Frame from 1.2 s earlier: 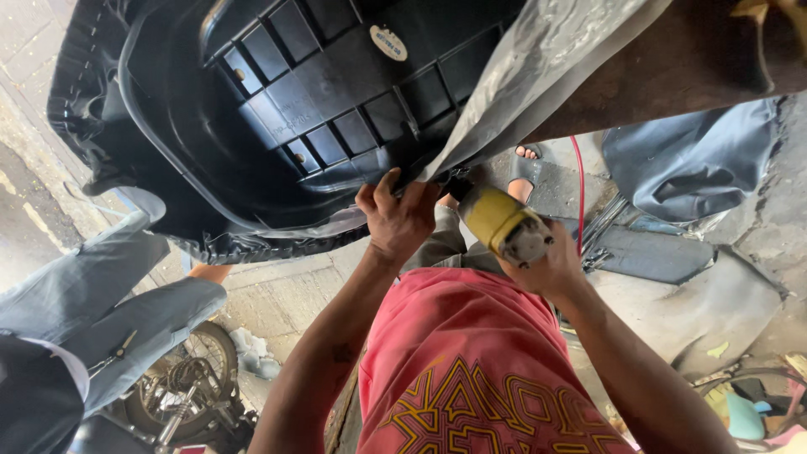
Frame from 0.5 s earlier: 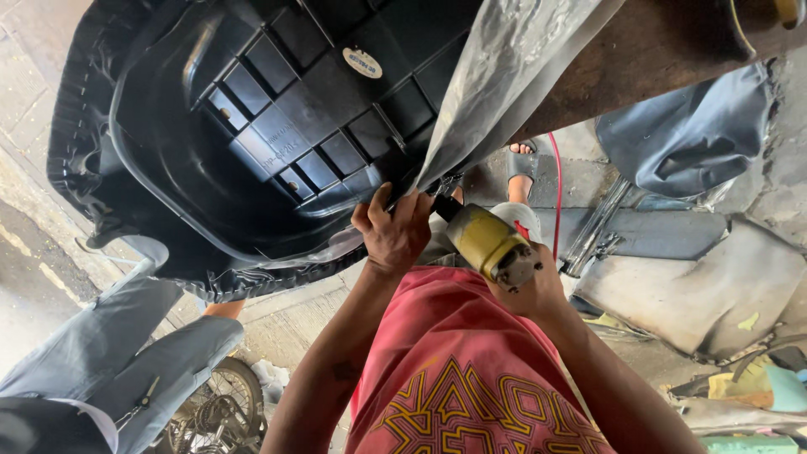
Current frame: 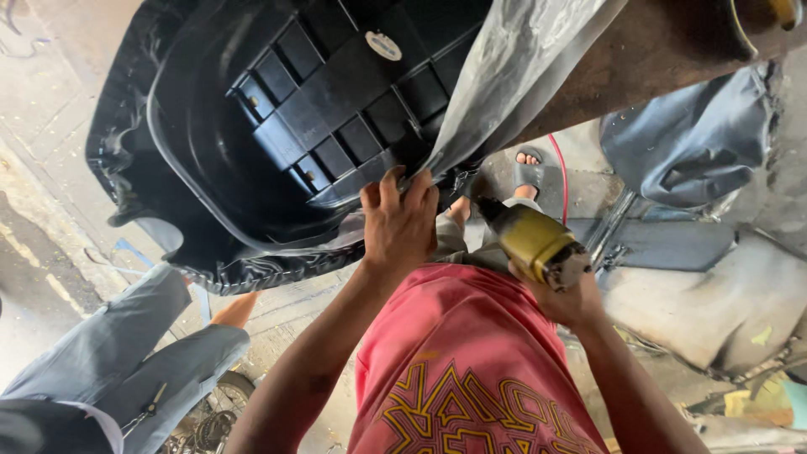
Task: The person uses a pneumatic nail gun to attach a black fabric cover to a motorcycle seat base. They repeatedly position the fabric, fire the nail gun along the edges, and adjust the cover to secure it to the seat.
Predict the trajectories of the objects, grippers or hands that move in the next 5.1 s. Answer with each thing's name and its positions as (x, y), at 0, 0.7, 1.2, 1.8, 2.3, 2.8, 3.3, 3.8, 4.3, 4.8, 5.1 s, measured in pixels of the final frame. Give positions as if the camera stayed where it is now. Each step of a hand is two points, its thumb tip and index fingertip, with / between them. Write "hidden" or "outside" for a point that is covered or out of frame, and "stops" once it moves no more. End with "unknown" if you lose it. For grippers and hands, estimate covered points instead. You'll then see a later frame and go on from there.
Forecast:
yellow pneumatic nail gun: (536, 243) (586, 244) (532, 269) (510, 261) (524, 286) (511, 281) (500, 268) (645, 302) (668, 306) (638, 276) (644, 261)
black motorcycle seat with cover: (309, 113) (372, 113) (322, 146) (348, 144) (362, 140) (348, 132) (346, 132) (368, 131) (372, 123) (397, 104) (409, 94)
clear plastic sheet: (523, 66) (527, 135) (540, 85) (540, 122) (536, 121) (536, 120) (538, 125) (538, 125) (526, 111) (546, 64) (522, 50)
left hand: (429, 217)/(430, 193) (477, 223)/(476, 208) (457, 227)/(443, 217) (461, 225)/(459, 218) (448, 227)/(450, 219) (451, 225)/(452, 219) (458, 232)/(459, 224) (443, 243)/(456, 224) (472, 233)/(478, 198) (521, 164)/(504, 159) (490, 150)/(474, 148)
right hand: (517, 274)/(520, 256) (497, 261)/(493, 243) (521, 296)/(524, 281) (506, 283)/(512, 277) (509, 306)/(514, 297) (508, 313)/(511, 299) (496, 292)/(503, 287) (602, 308)/(619, 304) (634, 315)/(652, 299) (628, 305)/(644, 286) (642, 292)/(657, 253)

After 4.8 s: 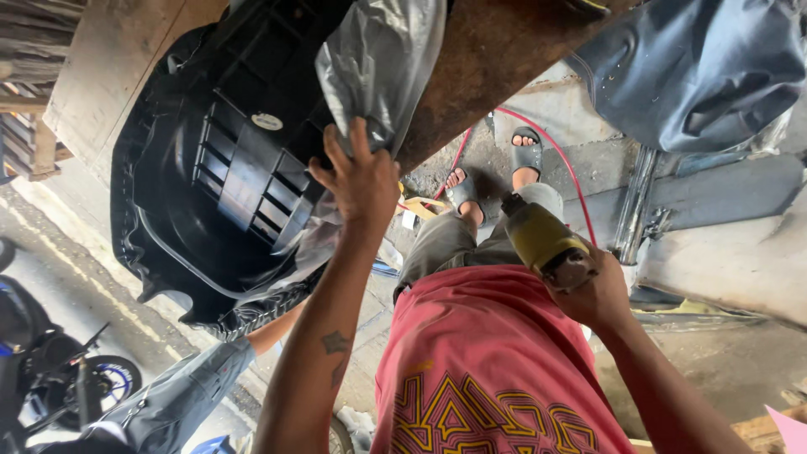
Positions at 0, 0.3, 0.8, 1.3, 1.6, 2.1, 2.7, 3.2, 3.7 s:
yellow pneumatic nail gun: (545, 240) (546, 223) (495, 223) (465, 194) (457, 197) (431, 202) (449, 211) (436, 217) (452, 223)
black motorcycle seat with cover: (252, 164) (248, 158) (256, 171) (259, 168) (258, 172) (245, 176) (262, 169) (256, 174) (262, 178)
clear plastic sheet: (381, 69) (342, 71) (361, 81) (389, 82) (387, 88) (391, 89) (388, 95) (390, 99) (391, 104)
left hand: (400, 168)/(381, 169) (355, 171)/(338, 176) (365, 184)/(349, 184) (386, 189)/(380, 190) (381, 201)/(373, 198) (383, 192)/(387, 195) (381, 204)/(376, 202) (386, 201)/(384, 203) (381, 207)/(377, 206)
right hand: (539, 273)/(554, 247) (550, 255)/(559, 211) (510, 246)/(504, 203) (475, 219)/(468, 191) (465, 225)/(457, 183) (444, 220)/(445, 177) (461, 234)/(449, 190) (453, 234)/(444, 193) (465, 246)/(455, 207)

